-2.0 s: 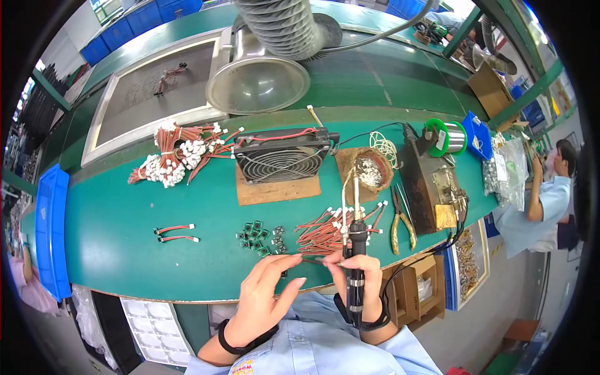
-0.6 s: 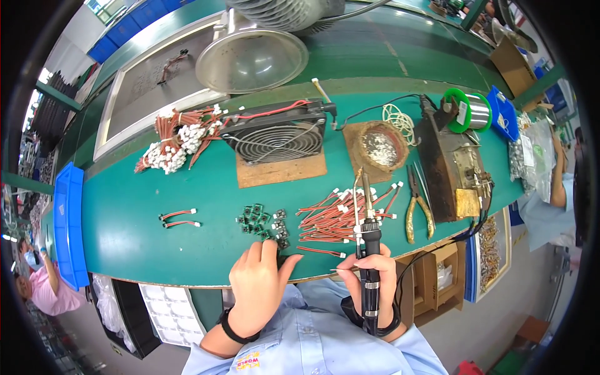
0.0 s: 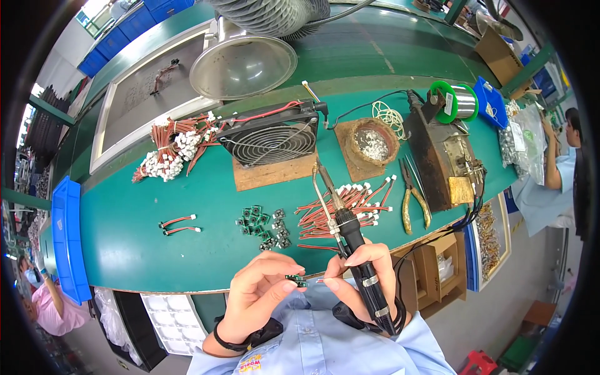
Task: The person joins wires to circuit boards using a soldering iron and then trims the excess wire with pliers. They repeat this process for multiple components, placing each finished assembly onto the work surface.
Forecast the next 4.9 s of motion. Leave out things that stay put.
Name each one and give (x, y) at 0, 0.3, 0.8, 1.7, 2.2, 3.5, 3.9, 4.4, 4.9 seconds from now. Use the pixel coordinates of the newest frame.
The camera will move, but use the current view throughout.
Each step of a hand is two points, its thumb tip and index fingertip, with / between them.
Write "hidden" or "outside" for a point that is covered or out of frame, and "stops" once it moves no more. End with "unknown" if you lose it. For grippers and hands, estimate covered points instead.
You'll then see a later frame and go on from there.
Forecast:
black soldering iron with solder feed tube: (352, 234) (335, 236) (324, 246) (323, 247) (322, 246) (316, 246) (319, 241) stops
small green double circuit board: (295, 279) (290, 289) (288, 289) (289, 288) (289, 289) (290, 289) (291, 289) stops
red and black wire with white plug: (321, 276) (308, 286) (295, 291) (299, 290) (300, 289) (302, 289) (304, 286) stops
left hand: (295, 284)/(297, 270) (286, 285)/(289, 272) (276, 288)/(290, 274) (280, 285)/(291, 273) (279, 285)/(288, 274) (281, 287)/(289, 274) (284, 290)/(287, 278) (284, 290)/(287, 279) (289, 289)/(288, 276)
right hand: (326, 279)/(347, 260) (313, 284)/(332, 265) (295, 292)/(316, 282) (296, 292)/(317, 282) (301, 289)/(313, 279) (298, 291)/(313, 278) (305, 289)/(315, 276) (304, 289)/(316, 276) (307, 285)/(315, 271)

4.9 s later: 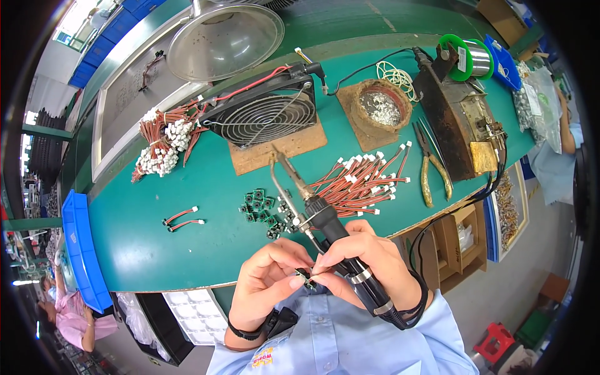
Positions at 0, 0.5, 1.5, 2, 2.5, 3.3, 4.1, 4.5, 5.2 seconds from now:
black soldering iron with solder feed tube: (330, 225) (380, 243) (354, 274) (355, 274) (357, 275) (394, 252) (361, 278) (361, 278) (412, 212)
small green double circuit board: (306, 278) (285, 246) (281, 239) (278, 235) (278, 235) (278, 236) (277, 238) (278, 238) (281, 252)
red and black wire with white plug: (317, 274) (304, 224) (300, 213) (298, 208) (298, 206) (297, 207) (297, 215) (298, 215) (314, 227)
left hand: (300, 281)/(298, 267) (283, 246)/(271, 241) unknown
right hand: (319, 276)/(325, 262) (361, 288)/(387, 242) (353, 301)/(353, 277) (355, 299)/(355, 276) (354, 298)/(355, 280) (381, 277)/(401, 246) (357, 306)/(359, 289) (357, 305)/(357, 288) (393, 216)/(404, 197)

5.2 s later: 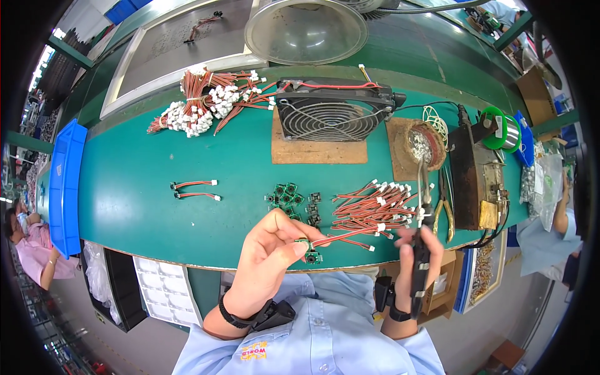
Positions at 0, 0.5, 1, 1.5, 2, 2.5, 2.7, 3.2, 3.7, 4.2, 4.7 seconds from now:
black soldering iron with solder feed tube: (421, 244) (351, 230) (394, 236) (361, 251) (397, 231) (379, 232) (372, 233) (364, 235) (365, 235) (361, 236) (368, 231)
small green double circuit board: (308, 251) (240, 239) (318, 270) (320, 279) (317, 256) (319, 258) (319, 260) stops
red and black wire with white plug: (347, 235) (265, 208) (325, 281) (322, 299) (342, 246) (337, 260) (331, 265) (323, 265) (323, 265) (323, 264) (329, 262)
red and black wire with white plug: (353, 243) (336, 237) (348, 265) (339, 275) (366, 265) (349, 276) (344, 282) (351, 282) (356, 281) (354, 280) (354, 275)
left hand: (302, 245)/(294, 239) (233, 236)/(227, 233) (311, 272)/(311, 258) (320, 274)/(320, 268) (315, 263)/(315, 246) (313, 255)/(318, 243) (309, 255)/(324, 246) (305, 254)/(324, 246) (304, 256)/(321, 247) (303, 257)/(318, 246) (312, 262)/(314, 248)
right hand: (403, 243)/(418, 229) (343, 255)/(340, 242) (349, 263)/(375, 259) (340, 286)/(339, 278) (354, 266)/(386, 256) (344, 273)/(376, 255) (336, 280)/(369, 264) (325, 286)/(359, 272) (325, 285)/(361, 273) (327, 282)/(358, 270) (337, 274)/(363, 259)

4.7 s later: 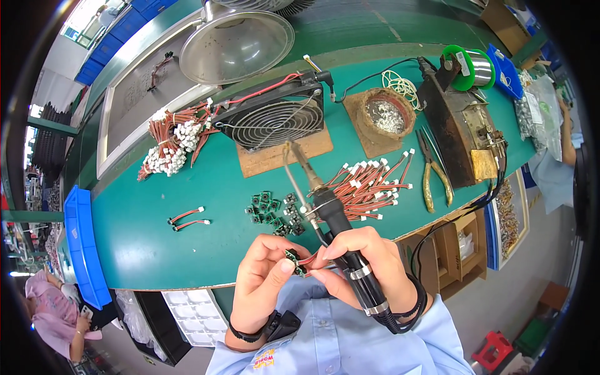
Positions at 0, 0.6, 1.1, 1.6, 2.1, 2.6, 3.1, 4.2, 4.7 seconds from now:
black soldering iron with solder feed tube: (336, 220) (382, 255) (354, 283) (356, 282) (357, 280) (358, 282) (362, 284) (422, 194) (419, 234)
small green double circuit board: (296, 262) (277, 238) (271, 234) (274, 235) (276, 235) (275, 235) (278, 236) (254, 249) (178, 239)
red and black wire with white plug: (308, 259) (282, 224) (273, 221) (274, 220) (275, 221) (274, 221) (275, 219) (267, 230) (188, 222)
red and black wire with white plug: (319, 269) (312, 227) (303, 216) (306, 215) (307, 215) (307, 217) (310, 217) (310, 235) (202, 235)
left hand: (289, 263)/(292, 248) (272, 239)/(267, 233) (268, 236)/(262, 232) (271, 238)/(264, 234) (274, 237)/(264, 233) (273, 238)/(264, 234) (278, 240)/(266, 236) (242, 246)/(247, 239) (171, 246)/(169, 241)
right hand: (318, 269)/(332, 251) (362, 296)/(387, 253) (352, 308)/(353, 287) (353, 308)/(356, 286) (355, 307)/(359, 284) (355, 308)/(360, 286) (359, 311)/(363, 288) (403, 195)/(420, 170) (403, 262)/(423, 215)

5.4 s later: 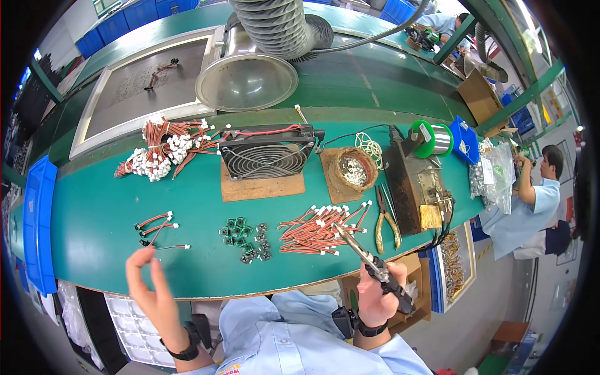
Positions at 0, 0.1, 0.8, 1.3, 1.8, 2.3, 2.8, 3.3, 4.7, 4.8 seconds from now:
black soldering iron with solder feed tube: (380, 272) (366, 273) (190, 231) (293, 261) (309, 262) (312, 268) (315, 268) (293, 258) (311, 262) (311, 261)
yellow-handled pliers: (384, 218) (384, 218) (384, 218) (384, 215) (399, 226) (368, 271) (349, 270) (381, 239) (385, 228) (385, 228)
left hand: (162, 264)/(160, 257) (224, 286)/(226, 273) (193, 256)/(187, 219) (300, 292)/(282, 263) (308, 302)/(296, 277) (309, 299)/(307, 272) (305, 297)/(313, 273) (293, 292)/(297, 269) (286, 247)/(281, 252) (288, 245)/(282, 250)
right hand: (381, 295)/(387, 260) (358, 295)/(372, 263) (269, 337)/(268, 328) (375, 230)/(386, 227) (397, 235)/(397, 238) (358, 286)/(375, 281) (346, 281)/(366, 280) (365, 256)/(378, 259) (309, 288)/(300, 281) (309, 288)/(299, 282)

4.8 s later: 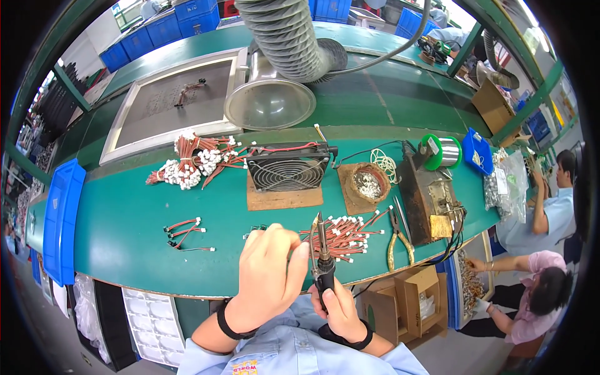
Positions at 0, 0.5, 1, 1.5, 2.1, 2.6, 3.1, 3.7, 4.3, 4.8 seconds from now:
black soldering iron with solder feed tube: (324, 267) (325, 266) (326, 268) (328, 271) (338, 267) (332, 271) (308, 261) (318, 262) (321, 260) (338, 267)
yellow-handled pliers: (397, 237) (397, 237) (397, 237) (397, 237) (397, 237) (397, 237) (397, 237) (395, 237) (407, 237) (373, 279)
left hand: (300, 247)/(295, 251) (306, 242)/(302, 246) (309, 246)/(304, 248) (311, 249)/(307, 251) (324, 279)/(313, 282) (320, 276)/(309, 284) (324, 287)/(327, 275) (321, 282)/(330, 270) (322, 282)/(328, 269) (329, 283)/(341, 278)
right hand: (322, 292)/(312, 287) (323, 292)/(312, 290) (326, 294)/(313, 290) (328, 296)/(316, 293) (332, 289)/(323, 286) (326, 289)/(328, 279) (330, 288)/(325, 288) (382, 243)/(393, 241) (395, 252)/(406, 256) (367, 295)/(383, 293)

